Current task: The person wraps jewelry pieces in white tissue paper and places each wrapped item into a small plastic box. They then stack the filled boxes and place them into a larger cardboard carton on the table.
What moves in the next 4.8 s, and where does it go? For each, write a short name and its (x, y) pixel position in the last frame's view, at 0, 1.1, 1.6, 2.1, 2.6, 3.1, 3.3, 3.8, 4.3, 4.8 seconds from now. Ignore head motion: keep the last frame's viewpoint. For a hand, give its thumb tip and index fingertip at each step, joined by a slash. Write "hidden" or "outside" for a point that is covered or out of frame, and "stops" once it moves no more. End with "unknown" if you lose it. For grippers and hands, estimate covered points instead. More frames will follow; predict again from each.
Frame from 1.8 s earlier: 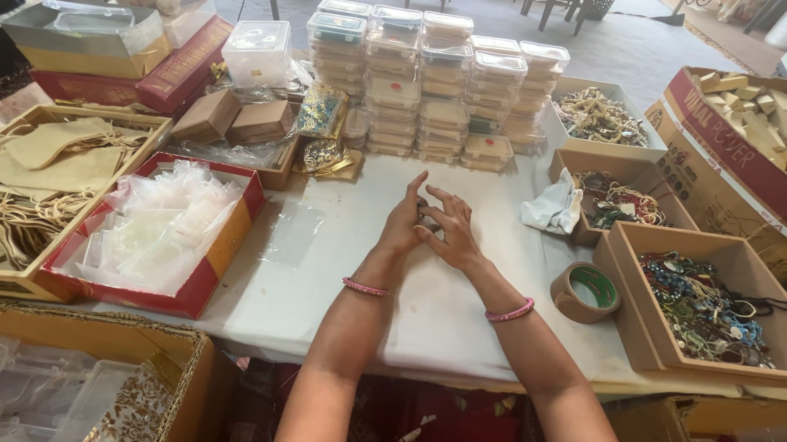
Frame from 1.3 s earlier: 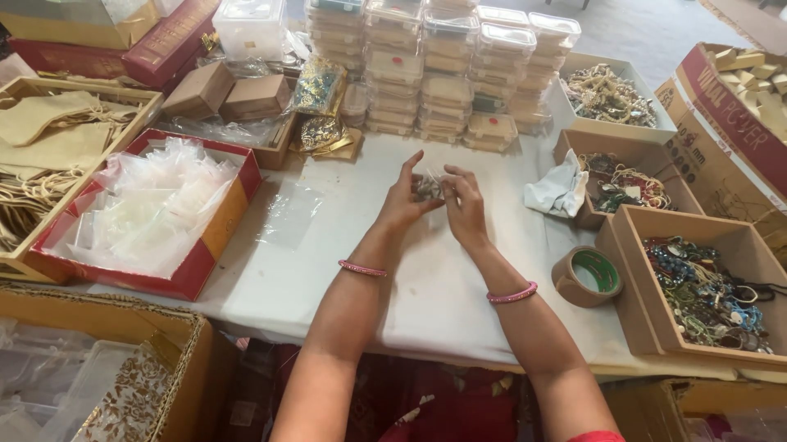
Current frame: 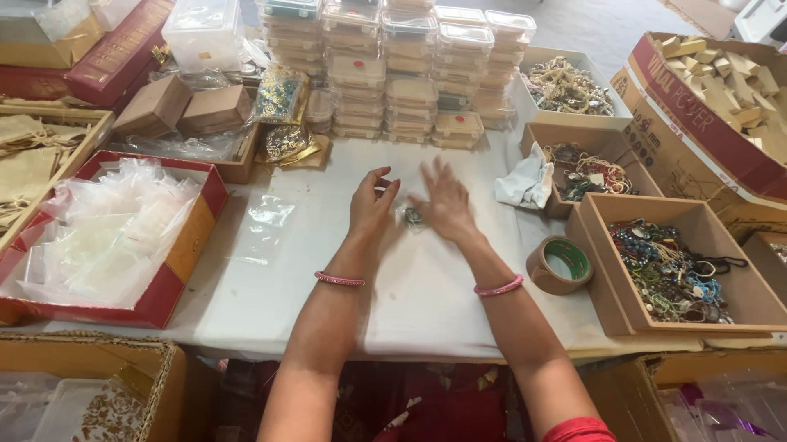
jewelry piece in small clear bag: (413, 216) (413, 216) (413, 216) (413, 216) (411, 212) (414, 211) (412, 204) (408, 187) (400, 195) (411, 179)
beige drawstring pouch: hidden hidden outside outside (341, 176) (355, 173) (353, 174) (360, 185) (361, 184) (400, 198)
left hand: (399, 182)/(389, 169) outside outside outside (365, 191)/(355, 184) (375, 196)/(372, 196) (374, 198)/(370, 199) (394, 189)/(387, 189) (392, 193)/(389, 187) (389, 179)/(384, 171)
right hand: (411, 198)/(425, 163) (476, 169)/(479, 168) (457, 176)/(469, 169) (449, 181)/(463, 170) (403, 210)/(409, 199) (414, 215)/(411, 204) (405, 219)/(408, 212) (417, 190)/(424, 184) (406, 200)/(406, 191) (417, 186)/(428, 164)

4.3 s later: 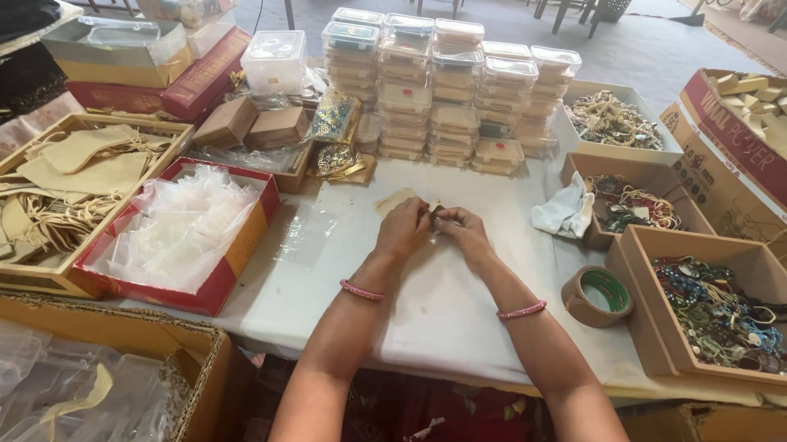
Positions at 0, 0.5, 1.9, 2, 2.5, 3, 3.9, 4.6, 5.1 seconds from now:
jewelry piece in small clear bag: (435, 216) (448, 201) hidden hidden hidden hidden hidden hidden hidden
beige drawstring pouch: (398, 204) (435, 220) (433, 235) (444, 232) (452, 229) (425, 227) (440, 225) (434, 233) (430, 221)
white wiping cloth: (563, 210) (563, 210) (563, 210) (563, 210) (551, 201) (441, 210) (540, 205) (552, 214) (552, 214)
left hand: (427, 214)/(425, 208) (426, 201)/(422, 193) (413, 198)/(416, 197) (420, 204)/(411, 203) (425, 226)/(415, 223) (411, 217)/(406, 212) (408, 214)/(398, 186) (415, 215)/(402, 213) (406, 224)/(404, 221)
right hand: (441, 222)/(441, 214) (452, 209)/(464, 189) (444, 215)/(449, 202) (457, 201)/(469, 179) (522, 212)/(533, 212) (435, 234)/(434, 220) (491, 215)/(496, 212) (458, 226)/(469, 225) (446, 239)/(465, 233)

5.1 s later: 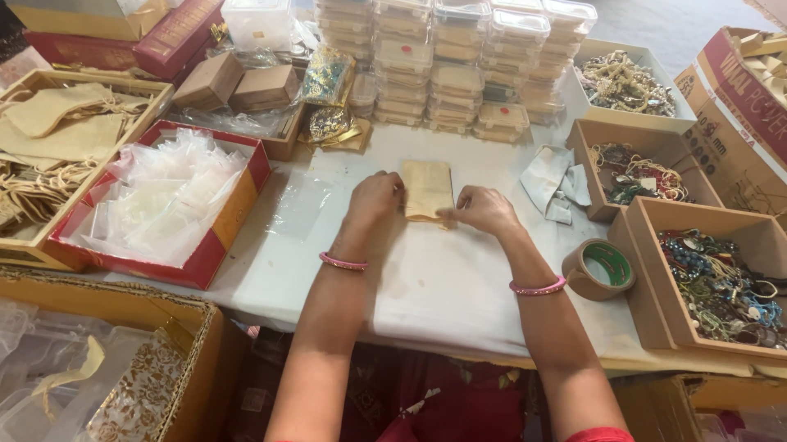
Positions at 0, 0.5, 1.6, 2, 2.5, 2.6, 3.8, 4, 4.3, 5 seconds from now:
beige drawstring pouch: (427, 190) (427, 192) (429, 190) (429, 184) (429, 212) (428, 226) (424, 213) (425, 221) (422, 215) (427, 214)
left hand: (403, 193)/(401, 191) (393, 211)/(391, 204) (420, 229)/(419, 209) (422, 206)/(426, 195) (418, 216)/(422, 205) (418, 224)/(425, 214) (422, 201)/(419, 196) (426, 204)/(425, 197) (404, 180)/(405, 168) (117, 439)/(81, 405)
right hand: (443, 209)/(463, 203) (460, 219)/(460, 205) (444, 228)/(439, 202) (448, 214)/(436, 202) (445, 213)/(440, 205) (445, 226)/(437, 220) (433, 201)/(441, 200) (432, 207)/(437, 186) (432, 204)/(431, 185) (439, 196)/(441, 185)

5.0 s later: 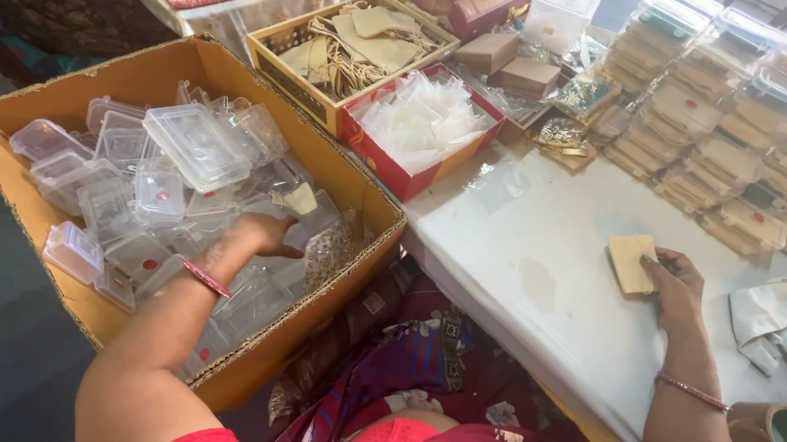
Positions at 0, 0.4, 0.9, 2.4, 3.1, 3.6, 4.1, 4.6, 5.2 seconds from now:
beige drawstring pouch: (632, 264) (632, 266) (634, 263) (691, 288) stops
white wiping cloth: (760, 324) (760, 324) (760, 324) (738, 268) (720, 235) (670, 231) (657, 235) (743, 256) (665, 220)
small clear hinged plastic box: (310, 227) (319, 248) (430, 185) (684, 238) (684, 260) (654, 235) (651, 219) (653, 279) (635, 227)
left hand: (295, 256)/(287, 219) (300, 268)/(325, 233) (433, 167)/(434, 131) (653, 265)/(686, 195) (685, 283)/(696, 212) (659, 223)/(684, 213) (648, 239)/(655, 184) (649, 238)/(651, 242) (637, 198)/(667, 213)
right hand: (643, 257)/(650, 249) (645, 259)/(651, 250) (645, 257)/(654, 248) (726, 281)/(749, 288) (712, 267)/(734, 245) (644, 254)/(678, 241) (657, 255)/(674, 254) (728, 272)/(749, 278) (605, 261)/(637, 224)

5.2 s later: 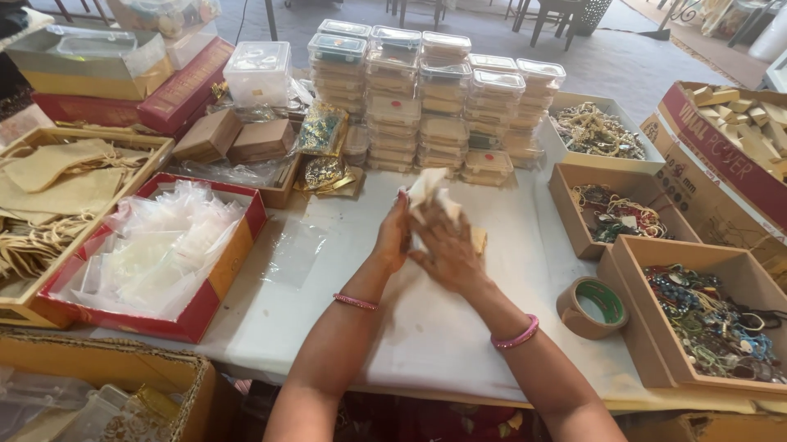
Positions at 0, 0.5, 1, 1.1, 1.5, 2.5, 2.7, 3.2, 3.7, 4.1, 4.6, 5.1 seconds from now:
white wiping cloth: (430, 193) (422, 152) (420, 198) (419, 205) (420, 214) (414, 221) (408, 219) (412, 214) (431, 214) (444, 209) (464, 214) (462, 203)
small clear hinged plastic box: (412, 215) (410, 179) (403, 216) (403, 221) (410, 226) (397, 237) (393, 235) (403, 228) (413, 213) (417, 232) (434, 200) (437, 221)
left hand: (396, 195)/(424, 191) (394, 140)/(438, 146) (387, 177)/(433, 190) (388, 188)/(432, 198) (394, 202)/(419, 192) (384, 205)/(411, 205) (381, 202)/(412, 206) (380, 199)/(424, 204) (386, 205)/(418, 198) (379, 200)/(398, 209) (428, 216)/(397, 190) (422, 215)/(448, 212)
right hand: (411, 254)/(409, 213) (401, 223)/(404, 180) (396, 240)/(398, 215) (401, 248)/(401, 221) (415, 263)/(407, 236) (397, 253)/(401, 231) (398, 254)/(396, 232) (401, 256)/(393, 226) (411, 241)/(422, 217) (443, 230)/(442, 214) (450, 223)/(466, 207) (463, 223)/(481, 193)

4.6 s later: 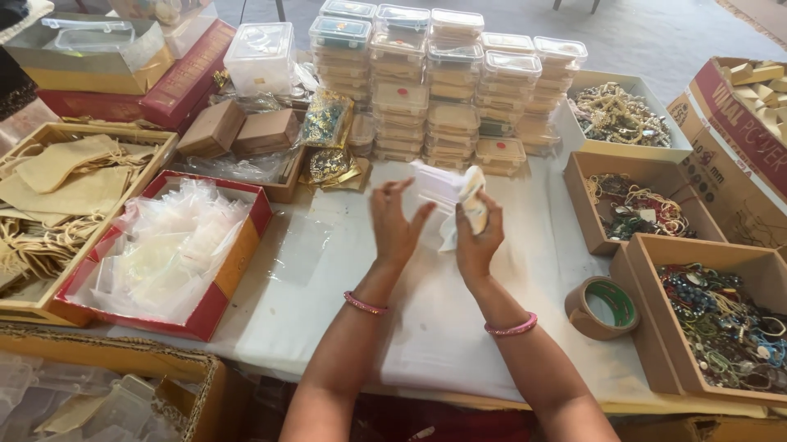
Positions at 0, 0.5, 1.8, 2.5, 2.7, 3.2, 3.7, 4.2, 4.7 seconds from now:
white wiping cloth: (470, 203) (467, 191) (440, 246) (429, 226) (424, 184) (445, 176) (413, 236) (466, 224) (405, 219)
small clear hinged plastic box: (438, 188) (441, 210) (421, 206) (415, 195) (399, 193) (417, 192) (388, 200) (427, 197) (396, 194)
left hand: (431, 205)/(399, 177) (425, 204)/(454, 200) (413, 203)/(430, 195) (398, 196)/(421, 185) (401, 199)/(409, 179) (414, 199)/(427, 181) (388, 196)/(415, 187) (438, 219)/(433, 194) (401, 196)/(414, 188)
right hand: (455, 212)/(473, 194) (469, 213)/(488, 180) (432, 242)/(432, 236) (430, 231)/(431, 217) (414, 228)/(430, 194) (431, 217)/(452, 181) (415, 238)/(418, 201) (476, 204)/(474, 196) (416, 250)/(407, 227)

